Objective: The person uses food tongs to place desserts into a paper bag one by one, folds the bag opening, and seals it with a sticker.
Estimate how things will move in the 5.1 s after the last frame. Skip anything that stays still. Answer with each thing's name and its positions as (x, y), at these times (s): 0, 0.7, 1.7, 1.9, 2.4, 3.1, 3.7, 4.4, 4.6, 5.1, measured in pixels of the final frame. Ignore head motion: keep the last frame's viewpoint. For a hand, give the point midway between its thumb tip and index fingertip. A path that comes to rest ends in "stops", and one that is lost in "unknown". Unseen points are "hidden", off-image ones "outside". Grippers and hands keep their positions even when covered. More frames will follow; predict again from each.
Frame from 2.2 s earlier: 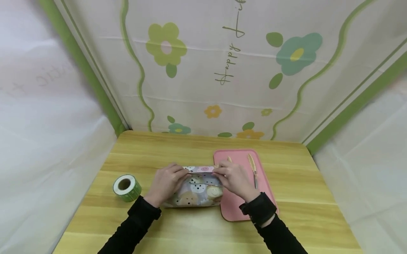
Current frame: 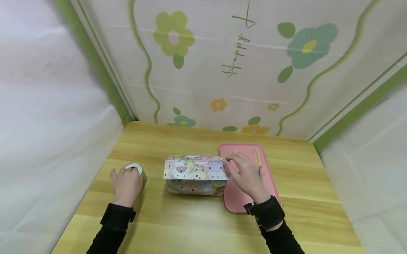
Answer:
roll of green stickers: (135, 173) (142, 168) (151, 158) (162, 158) (185, 160) (198, 161) (197, 161) (188, 157) (180, 155) (150, 153)
green sealing sticker: hidden hidden hidden hidden hidden hidden hidden (209, 162) (215, 160) (218, 160)
left hand: (138, 179) (142, 172) (151, 166) (163, 166) (187, 169) (201, 171) (201, 171) (189, 166) (180, 163) (148, 159)
right hand: (225, 163) (228, 161) (219, 162) (211, 164) (202, 166) (207, 169) (207, 168) (221, 164) (225, 162) (228, 162)

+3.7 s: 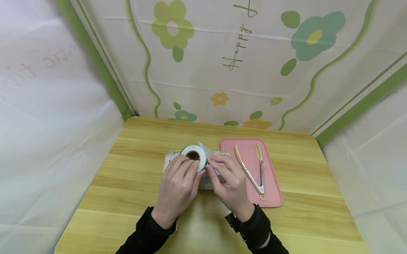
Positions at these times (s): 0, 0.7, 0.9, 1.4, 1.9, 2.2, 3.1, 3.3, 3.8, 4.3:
roll of green stickers: (195, 157) (185, 153) (176, 151) (146, 149) (133, 158) (135, 163) (135, 167) stops
green sealing sticker: hidden (208, 158) (215, 156) (218, 156) (221, 157) (219, 160) (209, 165) (202, 169) (195, 180) (197, 177)
left hand: (201, 167) (189, 162) (179, 159) (147, 155) (135, 160) (135, 166) (143, 161) (148, 154) (197, 181) (198, 178)
right hand: (207, 164) (221, 160) (225, 158) (228, 158) (230, 155) (229, 157) (222, 163) (213, 168) (203, 171) (201, 169)

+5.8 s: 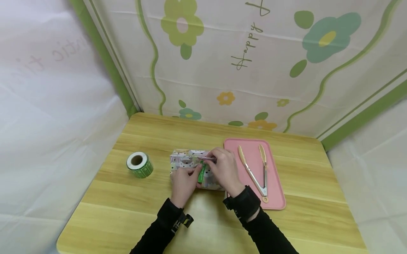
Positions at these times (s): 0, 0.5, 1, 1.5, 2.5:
left hand: (202, 169) (200, 176) (200, 178) (199, 184) (194, 170)
right hand: (205, 161) (206, 160) (205, 161) (205, 161) (233, 154)

